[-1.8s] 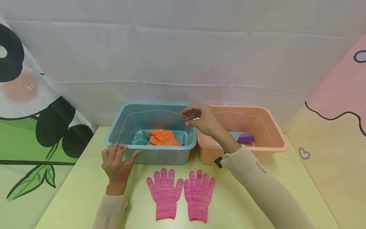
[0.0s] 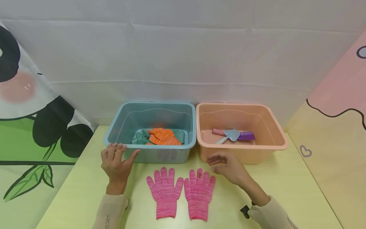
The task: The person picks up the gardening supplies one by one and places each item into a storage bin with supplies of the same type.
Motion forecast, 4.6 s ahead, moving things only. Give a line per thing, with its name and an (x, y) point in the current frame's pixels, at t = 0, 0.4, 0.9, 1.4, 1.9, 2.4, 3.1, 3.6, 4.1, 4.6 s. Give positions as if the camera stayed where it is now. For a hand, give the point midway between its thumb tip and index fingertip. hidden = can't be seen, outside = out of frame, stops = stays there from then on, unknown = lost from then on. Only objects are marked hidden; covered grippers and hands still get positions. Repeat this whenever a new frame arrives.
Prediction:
right hand: (204, 163) (206, 173) (208, 179) (210, 185) (212, 190) (210, 188) (206, 185) (205, 184) (199, 189) (203, 187)

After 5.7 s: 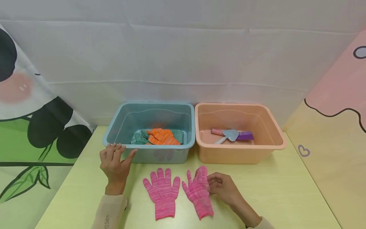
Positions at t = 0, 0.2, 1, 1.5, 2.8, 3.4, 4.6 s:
pink knit glove with a dark spot: (200, 193) (201, 190) (200, 183) (199, 179) (193, 168) (189, 168) (184, 145)
right hand: (202, 184) (202, 182) (200, 175) (198, 171) (192, 159) (189, 158) (186, 137)

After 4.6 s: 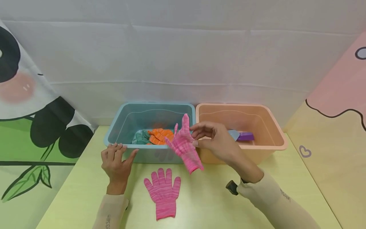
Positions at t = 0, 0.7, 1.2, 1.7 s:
pink knit glove with a dark spot: (185, 145) (182, 129) (179, 123) hidden
right hand: (187, 137) (183, 120) (179, 114) unknown

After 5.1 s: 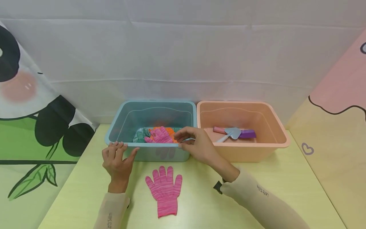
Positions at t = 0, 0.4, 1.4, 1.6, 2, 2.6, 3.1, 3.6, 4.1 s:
right hand: (172, 141) (171, 156) (174, 179) (175, 180) (177, 181) (177, 180) (175, 179) (173, 182) (169, 183)

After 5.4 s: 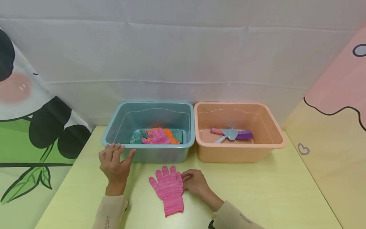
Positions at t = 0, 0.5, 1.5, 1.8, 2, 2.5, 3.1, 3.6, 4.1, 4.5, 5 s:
pink knit glove: (170, 190) (170, 191) (183, 183) (187, 180) (187, 179) (186, 177) (186, 170) (181, 162) (176, 151) (174, 140) (172, 130)
right hand: (177, 182) (177, 184) (184, 173) (185, 171) (186, 169) (186, 166) (186, 157) (181, 147) (176, 136) (174, 126) (173, 115)

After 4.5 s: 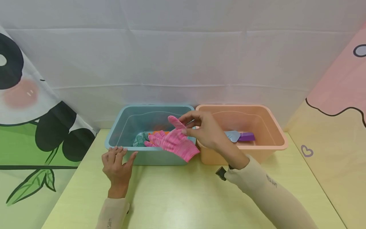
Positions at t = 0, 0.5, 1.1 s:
pink knit glove: (176, 141) (174, 131) hidden
right hand: (175, 127) (175, 117) unknown

